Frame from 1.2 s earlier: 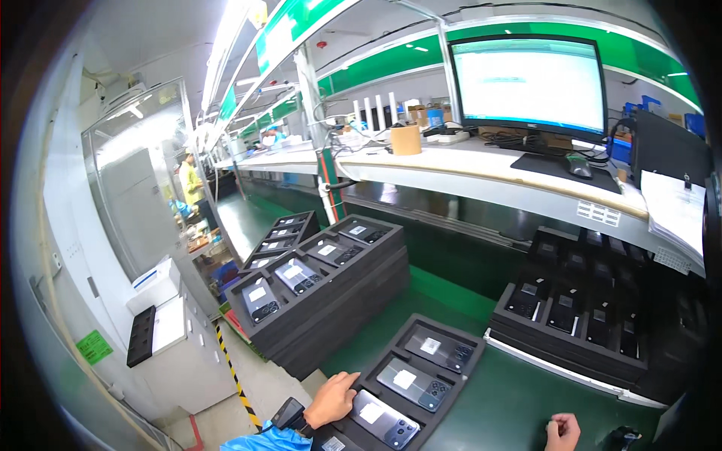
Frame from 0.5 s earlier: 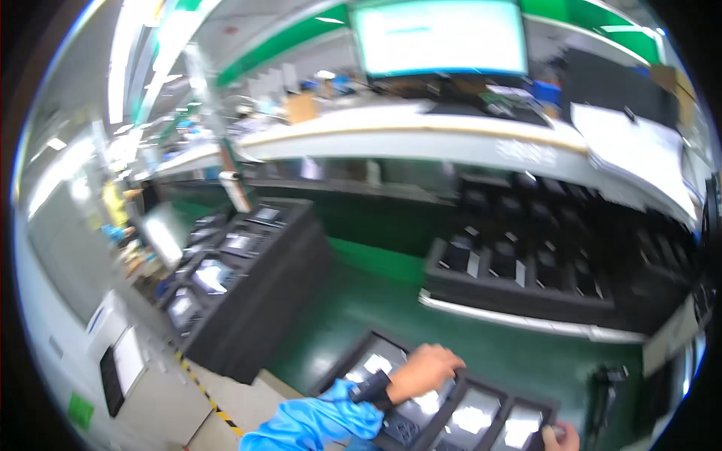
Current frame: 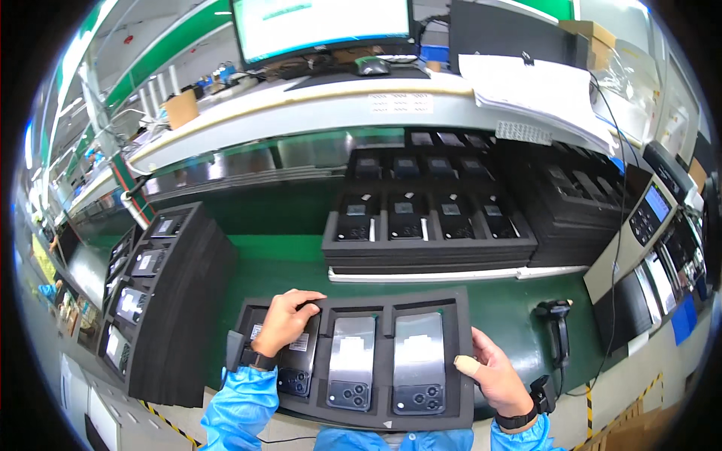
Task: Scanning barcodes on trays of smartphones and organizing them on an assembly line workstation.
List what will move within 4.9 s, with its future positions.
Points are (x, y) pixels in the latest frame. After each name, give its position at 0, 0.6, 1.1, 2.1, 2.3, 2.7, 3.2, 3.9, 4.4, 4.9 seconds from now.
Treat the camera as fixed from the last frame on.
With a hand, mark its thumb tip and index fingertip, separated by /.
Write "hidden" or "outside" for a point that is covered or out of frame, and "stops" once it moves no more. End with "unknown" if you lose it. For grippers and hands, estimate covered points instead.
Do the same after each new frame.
black foam phone tray: (352, 359) (358, 335) stops
black barcode scanner: (557, 325) (554, 322) (463, 346) (522, 319) (528, 315) (526, 315) (524, 313) (512, 316) (521, 325) (521, 325)
blue smartphone with sticker: (419, 363) (419, 363) (419, 363) (428, 340) (430, 340) (430, 339) (429, 339) (420, 343) stops
left hand: (316, 310)/(323, 298) (358, 293)/(364, 280) (437, 305)/(441, 292) (448, 302)/(439, 290) (450, 297)/(442, 288) (446, 297)/(443, 284) (445, 297)/(444, 284) (428, 303)/(431, 289) (419, 297)/(424, 287) (420, 297)/(423, 289)
right hand: (455, 364)/(458, 326) (546, 346)/(565, 323) (455, 359)/(453, 359) (517, 322)/(522, 322) (520, 321)/(525, 320) (519, 319)/(522, 318) (519, 319)/(521, 319) (503, 325)/(513, 318) (622, 286)/(633, 283) (649, 255)/(639, 260)

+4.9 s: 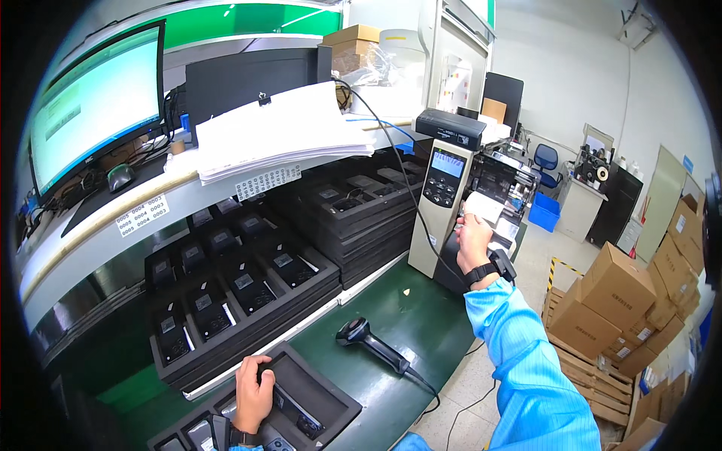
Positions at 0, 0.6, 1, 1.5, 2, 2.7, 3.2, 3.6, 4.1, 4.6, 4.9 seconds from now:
black barcode scanner: (371, 343) (371, 343) (371, 343) (372, 337) (292, 421) (283, 409) (377, 319) stops
blue smartphone with sticker: (265, 439) (265, 439) (265, 439) (265, 439) (265, 439) (265, 439) (258, 431) (256, 442) stops
white printed label: (483, 209) (368, 324) (315, 404) (323, 398) stops
left hand: (269, 374)/(268, 364) (274, 370)/(270, 366) (272, 373)/(267, 370) (289, 387)/(276, 365) (245, 401)/(239, 396) (253, 402)/(246, 390) (270, 403)/(259, 387) (257, 395)/(244, 387) (252, 393)/(243, 387) (249, 394)/(233, 392) (252, 395)/(234, 396)
right hand: (468, 205)/(460, 215) (378, 344)/(383, 354) (342, 406)/(363, 397) (374, 351)/(386, 314) (292, 425)/(297, 430) (287, 421)/(294, 428) (372, 329)/(375, 326) (368, 328)/(372, 325) (369, 327)/(373, 324) stops

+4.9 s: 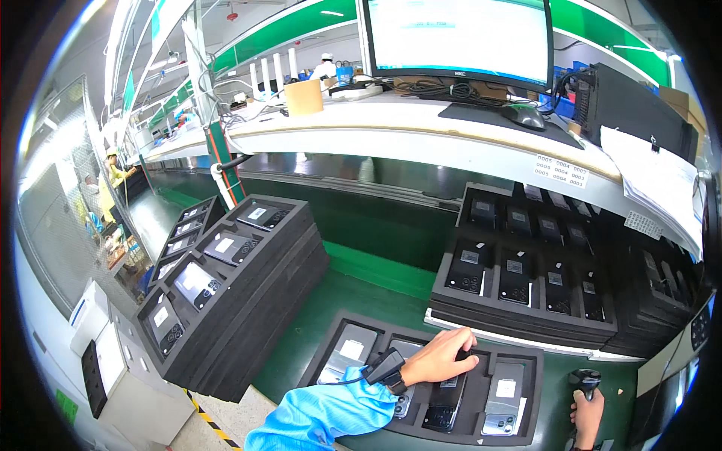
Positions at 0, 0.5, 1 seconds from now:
right hand: (578, 393)/(579, 394) (575, 394)/(577, 395) (585, 394)/(601, 384)

